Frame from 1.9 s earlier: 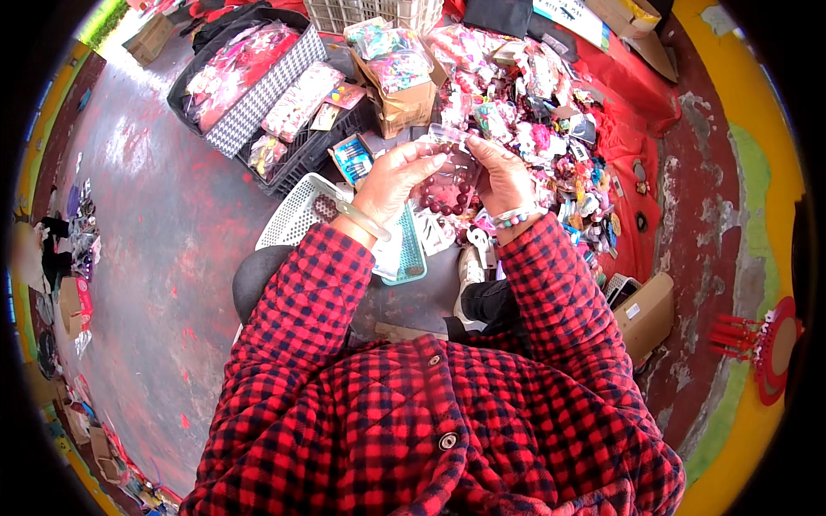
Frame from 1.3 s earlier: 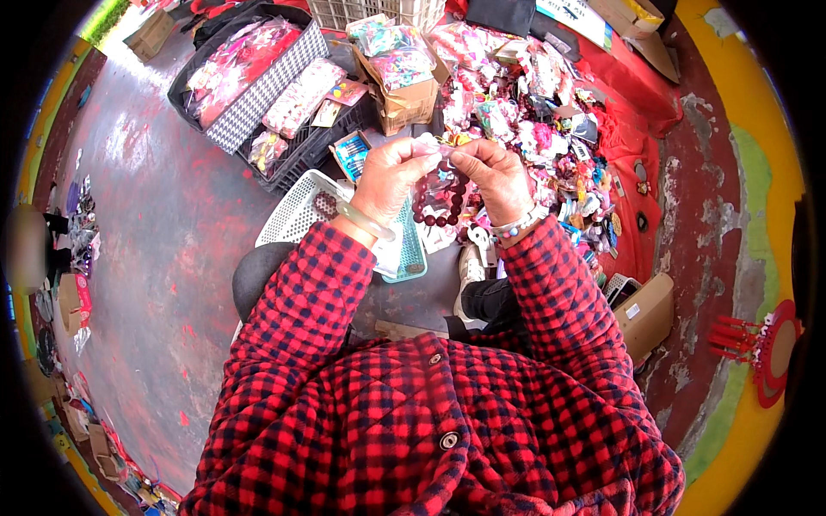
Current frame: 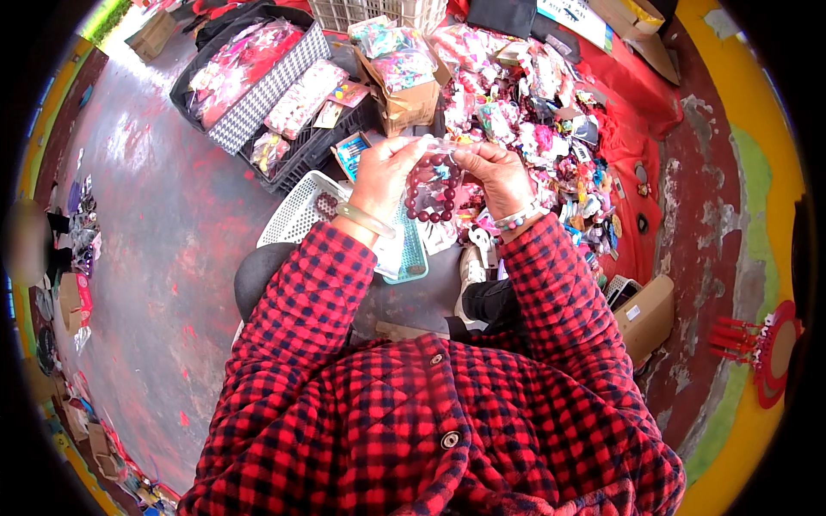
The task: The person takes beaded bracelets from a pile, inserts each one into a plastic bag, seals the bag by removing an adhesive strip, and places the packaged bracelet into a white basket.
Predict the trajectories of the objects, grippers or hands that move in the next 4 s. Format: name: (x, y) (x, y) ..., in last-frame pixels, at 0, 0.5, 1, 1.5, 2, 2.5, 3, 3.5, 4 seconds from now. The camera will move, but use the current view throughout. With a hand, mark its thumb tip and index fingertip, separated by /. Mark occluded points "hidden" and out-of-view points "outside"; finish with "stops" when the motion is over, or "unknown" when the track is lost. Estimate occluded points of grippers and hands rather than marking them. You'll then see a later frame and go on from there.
dark red bead bracelet in clear bag: (432, 188) (436, 207) (439, 205) (442, 195) (444, 196) (234, 198) (313, 232) (321, 235) (316, 228)
left hand: (420, 142)/(430, 145) (436, 165)/(438, 163) (427, 148)/(441, 153) (427, 153)/(433, 156) (426, 151)/(432, 155) (212, 199)/(216, 195) (294, 226)/(295, 224) (318, 243)/(314, 248) (312, 239)/(302, 241)
right hand: (462, 152)/(455, 150) (449, 167)/(446, 169) (460, 159)/(454, 160) (463, 153)/(456, 150) (476, 140)/(461, 143) (505, 197)/(492, 199) (484, 202)/(473, 208) stops

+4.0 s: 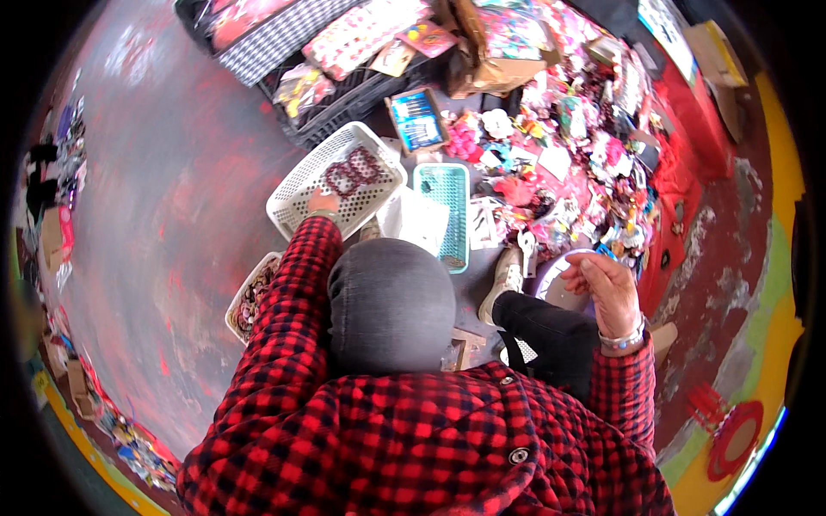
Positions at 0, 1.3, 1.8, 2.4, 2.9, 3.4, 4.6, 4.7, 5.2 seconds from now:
dark red bead bracelet in clear bag: (341, 179) (360, 175) stops
red packaged accessory: (514, 191) (514, 191) (544, 185) (592, 198) (583, 193) stops
left hand: (333, 192)/(320, 190) (521, 261)/(513, 257) (533, 236)/(532, 229) (519, 213)/(517, 208) (519, 235)/(515, 229) (511, 250)/(510, 245) (503, 255)/(503, 248) (501, 253)/(500, 246) (514, 257)/(511, 253)
right hand: (588, 262)/(571, 260) (544, 254)/(551, 216) (526, 202)/(525, 190) (564, 212)/(563, 201) (526, 212)/(529, 202) (552, 203)/(554, 203) (501, 228)/(504, 220) (500, 229)/(503, 221) (544, 196)/(542, 190)

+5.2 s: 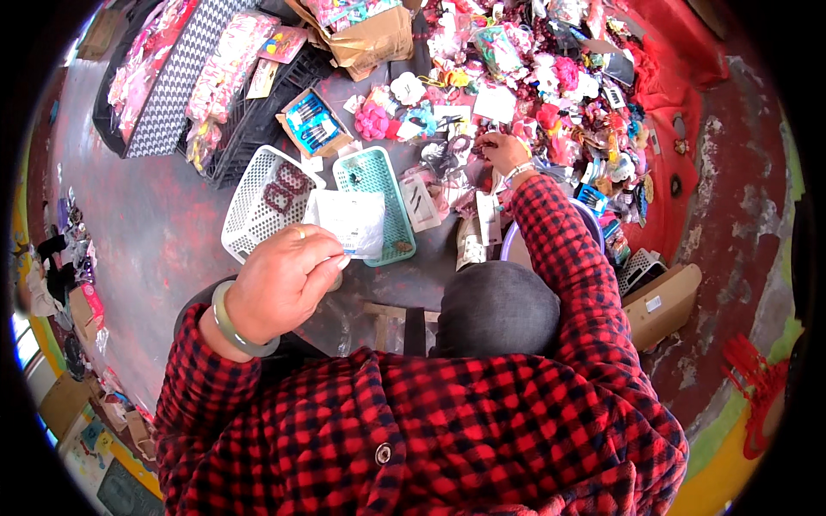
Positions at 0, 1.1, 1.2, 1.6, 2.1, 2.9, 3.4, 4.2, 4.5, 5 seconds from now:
dark red bead bracelet: (490, 146) (451, 183) (416, 183) (355, 203) (339, 204) (349, 194) (279, 213) (340, 195) (343, 185) (311, 175)
gray-brown cloth: hidden hidden hidden hidden (587, 329) (601, 339) (653, 290) (366, 197) (405, 144) (360, 232)
left hand: (339, 263)/(339, 258) (409, 179)/(429, 184) (392, 165)/(410, 182) (338, 175)/(356, 198) (321, 168)/(334, 179) (331, 160)/(351, 188) (186, 226)/(226, 208) (264, 196)/(306, 178) (266, 182)/(301, 168) (230, 181)/(249, 165)
right hand: (483, 148)/(480, 142) (541, 126)/(519, 129) (615, 78)/(593, 79) (640, 184)/(642, 181) (569, 336)/(571, 331) (610, 341)/(610, 333) (721, 327)/(714, 250) (396, 106)/(347, 122) (498, 68)/(396, 46) (384, 119)/(316, 138)

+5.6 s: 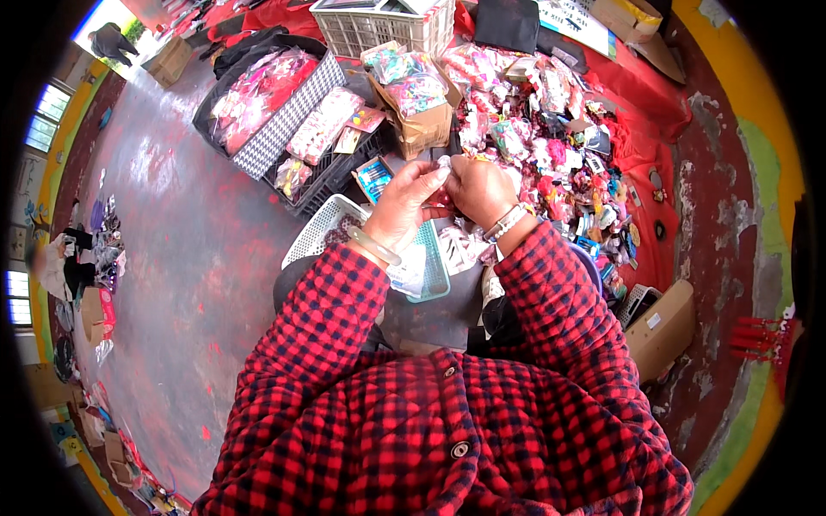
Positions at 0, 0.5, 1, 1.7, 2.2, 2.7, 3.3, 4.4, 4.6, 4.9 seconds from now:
dark red bead bracelet: (436, 197) (421, 171) (440, 215) (434, 199) (422, 180) (443, 217) (410, 174) (430, 215) (408, 176) (405, 179)
gray-brown cloth: (448, 168) (456, 188) (453, 190) (453, 180) (463, 162) (452, 169) (439, 211) (439, 184) (460, 192) (434, 215)
left hand: (437, 172)/(444, 170) (399, 155)/(408, 143) (441, 173)/(443, 187) (421, 167)/(436, 175) (391, 149)/(408, 163) (441, 170)/(448, 197) (384, 152)/(401, 170) (417, 167)/(436, 186) (374, 147)/(396, 164) (380, 151)/(402, 171)
right hand: (446, 174)/(452, 168) (464, 146)/(441, 142) (446, 160)/(450, 175) (445, 158)/(448, 162) (485, 128)/(459, 125) (448, 154)/(446, 164) (432, 164)/(412, 161) (433, 164)/(437, 170) (482, 134)/(459, 158) (430, 166)/(419, 165)

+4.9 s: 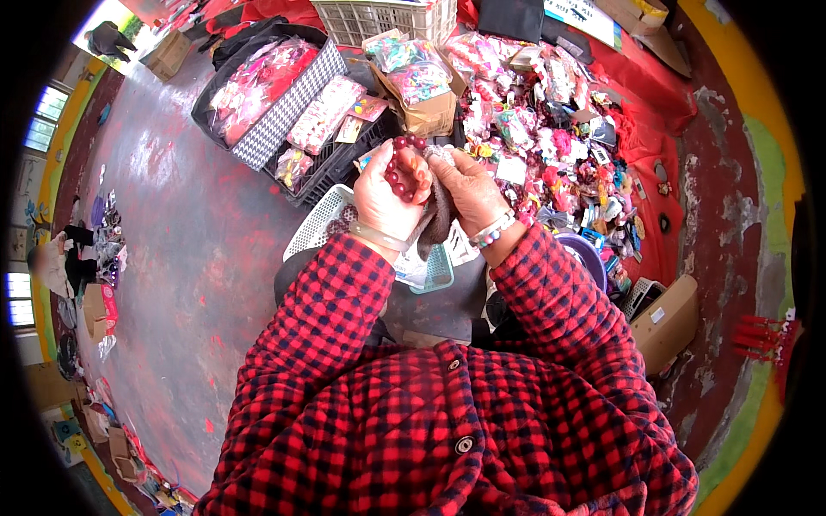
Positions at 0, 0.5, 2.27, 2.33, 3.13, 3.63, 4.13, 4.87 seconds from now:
dark red bead bracelet: (409, 169) (433, 180) hidden hidden (437, 170) hidden hidden (449, 166)
gray-brown cloth: (439, 206) (463, 190) (428, 136) (431, 139) (457, 164) (406, 179) (398, 194) (477, 148)
left hand: (383, 141)/(406, 161) (401, 137)/(406, 178) (414, 148)/(462, 142) (415, 148)/(465, 145) (404, 141)/(424, 129) (385, 162)/(421, 137) (385, 154)/(418, 131) (380, 143)/(441, 133)
right hand: (435, 156)/(423, 155) (478, 130)/(461, 148) (436, 152)/(443, 119) (438, 151)/(446, 124) (467, 136)/(443, 133) (406, 188)/(399, 148) (404, 191)/(392, 146) (481, 120)/(455, 106)

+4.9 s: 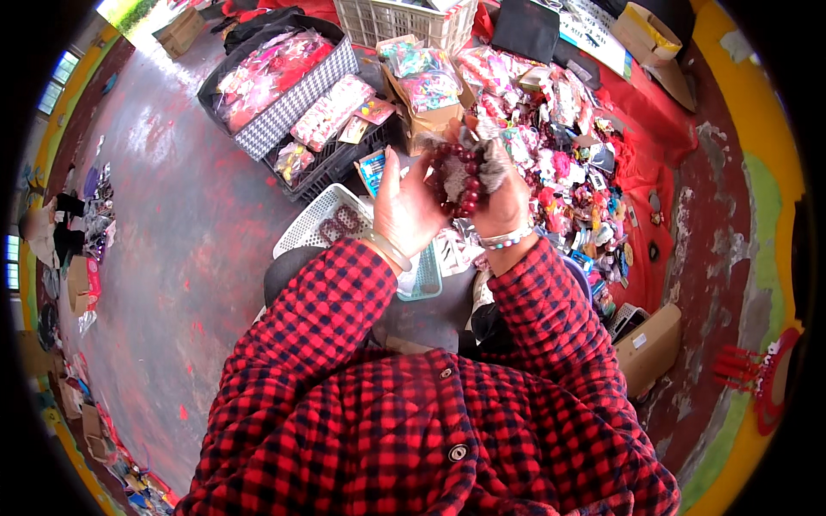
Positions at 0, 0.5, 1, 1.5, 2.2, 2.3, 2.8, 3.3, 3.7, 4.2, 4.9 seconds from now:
dark red bead bracelet: (456, 179) (428, 199) (426, 214) (411, 216) (403, 212) (401, 209) (359, 188) (347, 186) (352, 188) (355, 187) (339, 190)
gray-brown cloth: (485, 165) (475, 160) (608, 237) (592, 413) hidden hidden hidden hidden hidden hidden hidden
left hand: (391, 149)/(452, 146) (400, 150)/(443, 149) (434, 196)/(448, 177) (421, 200)/(426, 195) (402, 191)/(407, 194) (396, 182)/(401, 186) (342, 161)/(352, 160) (324, 164)/(340, 162) (332, 165)/(345, 165) (333, 166)/(351, 163) (315, 168)/(332, 164)
right hand: (494, 138)/(468, 121) (529, 132)/(498, 112) (679, 229)/(657, 201) (622, 401)/(618, 394) (621, 342)/(616, 341) (616, 295)/(610, 293) (427, 221)/(424, 214) (363, 266)/(363, 266) (360, 257)/(359, 257) (375, 256)/(374, 256) (377, 308)/(372, 305)

